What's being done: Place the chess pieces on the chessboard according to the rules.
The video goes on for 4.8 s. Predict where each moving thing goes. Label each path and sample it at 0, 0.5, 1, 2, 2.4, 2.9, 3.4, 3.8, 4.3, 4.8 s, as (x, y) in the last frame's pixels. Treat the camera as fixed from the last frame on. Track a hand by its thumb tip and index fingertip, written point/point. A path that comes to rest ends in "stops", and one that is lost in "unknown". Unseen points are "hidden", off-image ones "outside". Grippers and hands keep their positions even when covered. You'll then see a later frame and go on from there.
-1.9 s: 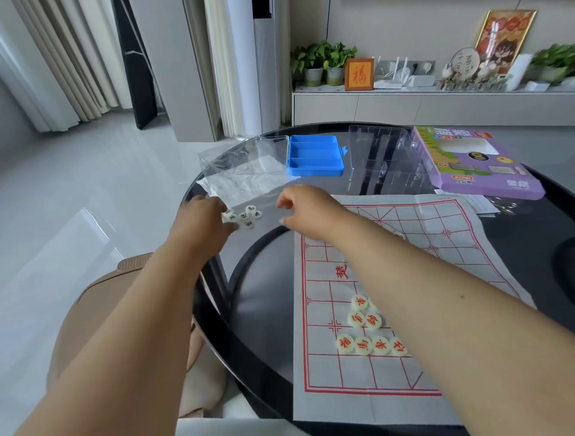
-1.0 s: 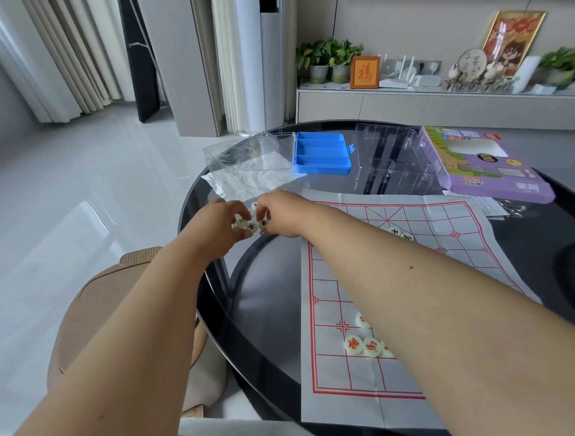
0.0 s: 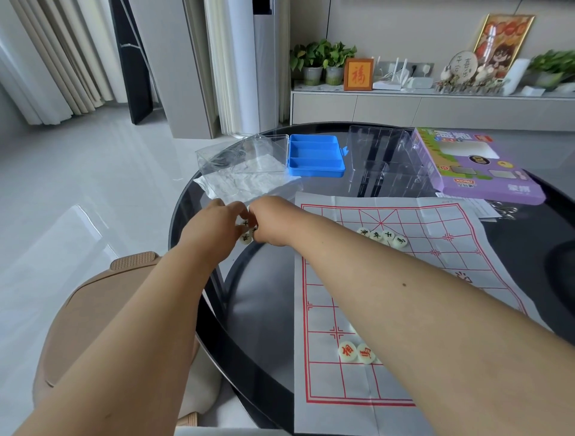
black-lettered chess piece: (246, 237) (246, 237) (246, 237) (246, 237) (246, 237) (246, 237) (246, 237) (250, 242) (253, 243) (301, 249)
black-lettered chess piece: hidden hidden (226, 212) (226, 212) (226, 212) (240, 219) hidden hidden hidden hidden
black-lettered chess piece: hidden (254, 216) (254, 216) (257, 220) (258, 221) (259, 224) (259, 227) (261, 230) (280, 213) (388, 220)
black-lettered chess piece: hidden (263, 222) (355, 214) (363, 218) stops
black-lettered chess piece: hidden (242, 227) (336, 220) (343, 222) stops
left hand: (247, 223)/(243, 214) (240, 223)/(234, 217) (335, 220)/(329, 207) (227, 220)/(234, 204) (212, 214)/(208, 208) (235, 219)/(232, 211) (239, 224)/(245, 220) (251, 246)/(256, 231) (255, 243)/(255, 234) (279, 225)/(271, 219)
right hand: (257, 233)/(256, 227) (267, 226)/(266, 221) (360, 217)/(350, 213) (252, 219)/(254, 218) (253, 229)/(253, 208) (259, 229)/(252, 214) (255, 230)/(256, 224) (267, 228)/(257, 225) (276, 210)/(280, 210) (393, 221)/(383, 213)

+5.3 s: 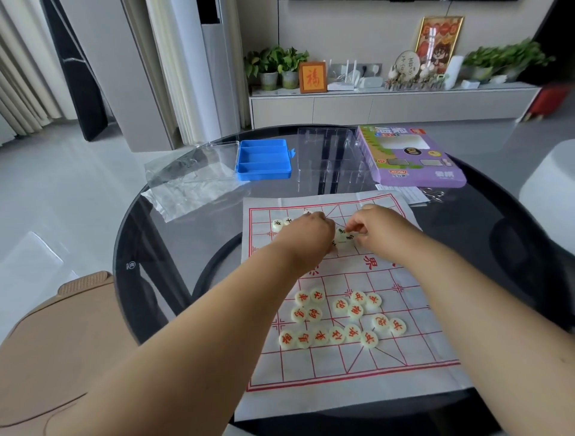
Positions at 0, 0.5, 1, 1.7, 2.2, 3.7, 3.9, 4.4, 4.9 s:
red general chess piece: (314, 314) (314, 314) (314, 314) (314, 314) (314, 314) (314, 314) (310, 305) (347, 309) (367, 354)
black-lettered chess piece: (286, 244) (330, 241) stops
left hand: (333, 240)/(331, 224) (312, 248)/(308, 234) (307, 300)/(290, 265) (334, 357)/(298, 260) (341, 369)/(293, 261) (291, 342)/(278, 256) (291, 341)/(277, 255) (311, 333)/(302, 275) (359, 403)/(351, 375)
right hand: (355, 234)/(344, 222) (365, 266)/(355, 257) (354, 275)/(347, 255) (381, 259)/(366, 261) (390, 331)/(377, 303) (320, 299)/(310, 291) (308, 305)/(297, 295) (343, 315)/(339, 304) (365, 363)/(357, 340)

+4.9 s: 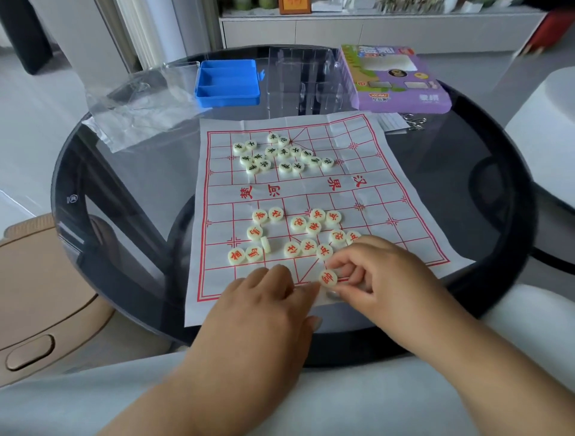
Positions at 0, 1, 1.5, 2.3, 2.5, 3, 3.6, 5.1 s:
red chariot chess piece: (266, 245) (266, 245) (266, 245) (266, 242) (266, 242) (268, 242) (271, 242) (299, 280)
left hand: (314, 320)/(311, 298) (340, 326)/(306, 326) (334, 342)/(309, 308) (297, 312)/(287, 297) (290, 294)/(288, 285) (284, 289)/(288, 285) (281, 294)/(280, 280) (231, 235)/(239, 223)
right hand: (326, 286)/(319, 265) (353, 275)/(337, 266) (374, 257)/(355, 242) (265, 243)/(247, 227) (267, 245)/(250, 228) (269, 246)/(252, 230) (269, 245)/(255, 227) (300, 269)/(298, 269)

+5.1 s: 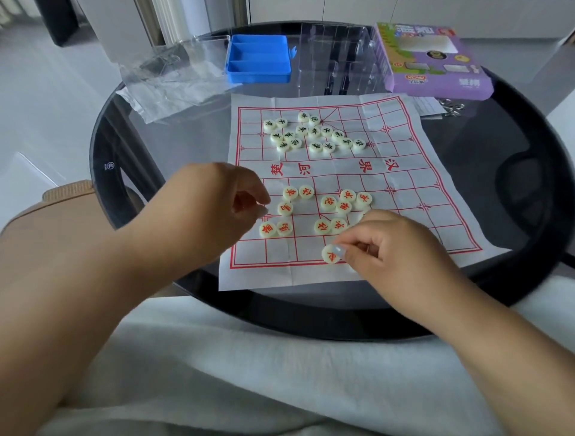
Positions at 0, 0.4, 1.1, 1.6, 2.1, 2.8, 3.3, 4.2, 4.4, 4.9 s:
red chariot chess piece: (332, 254) (314, 258) (314, 258) (314, 258) (314, 258) (314, 258) (307, 258) (234, 264) stops
red advisor chess piece: (323, 227) (323, 227) (323, 227) (323, 227) (321, 226) (389, 255) stops
left hand: (266, 207)/(274, 197) (238, 191)/(252, 165) (246, 193)/(248, 170) (242, 195)/(248, 168) stops
right hand: (331, 246)/(328, 245) (321, 257)/(320, 253) (374, 196)/(368, 193) (376, 196)/(369, 189) (322, 231)/(320, 216) (394, 267)/(383, 254) (322, 297)/(317, 253) (250, 297)/(256, 250) (311, 247)/(306, 222) (305, 230)/(302, 217)

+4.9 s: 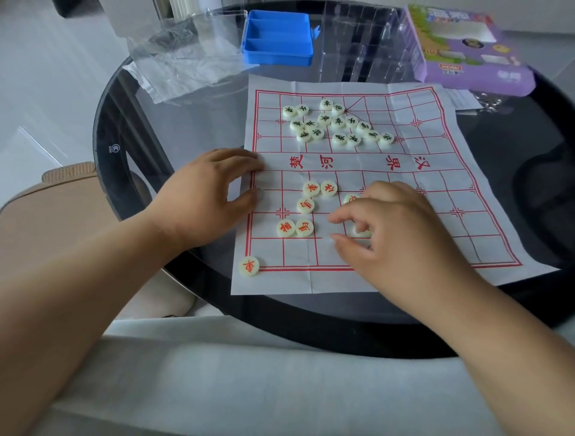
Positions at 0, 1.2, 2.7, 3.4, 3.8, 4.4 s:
red elephant chess piece: (285, 227) (284, 233) (320, 267) stops
red advisor chess piece: (329, 188) (329, 188) (329, 188) (329, 188) (329, 188) (349, 220)
right hand: (328, 233)/(325, 218) (320, 263)/(297, 227) (352, 311)/(326, 259) (399, 199)/(389, 194) (351, 179)/(344, 168) (340, 223)/(344, 213)

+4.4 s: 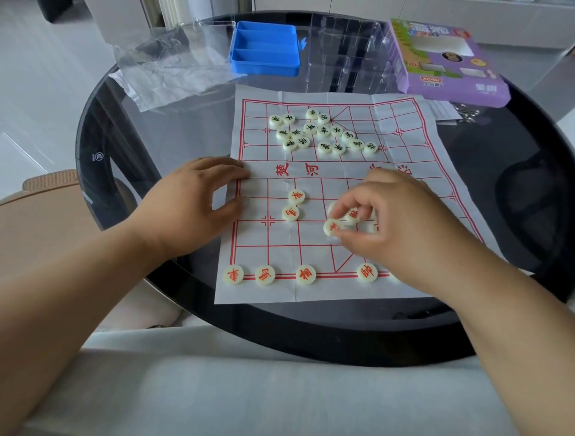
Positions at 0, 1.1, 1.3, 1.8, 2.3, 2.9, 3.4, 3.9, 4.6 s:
red advisor chess piece: (332, 227) (336, 271) stops
red elephant chess piece: (353, 214) (353, 214) (353, 214) (353, 214) (353, 214) (353, 214) (354, 216) (432, 270) (430, 272)
right hand: (324, 231)/(327, 221) (427, 199)/(424, 186) (434, 194)/(431, 184) (398, 235)/(394, 216) (394, 229)/(388, 212) (374, 205)/(363, 194) (348, 217)/(343, 204) (426, 282)/(427, 268) (403, 223)/(400, 211)

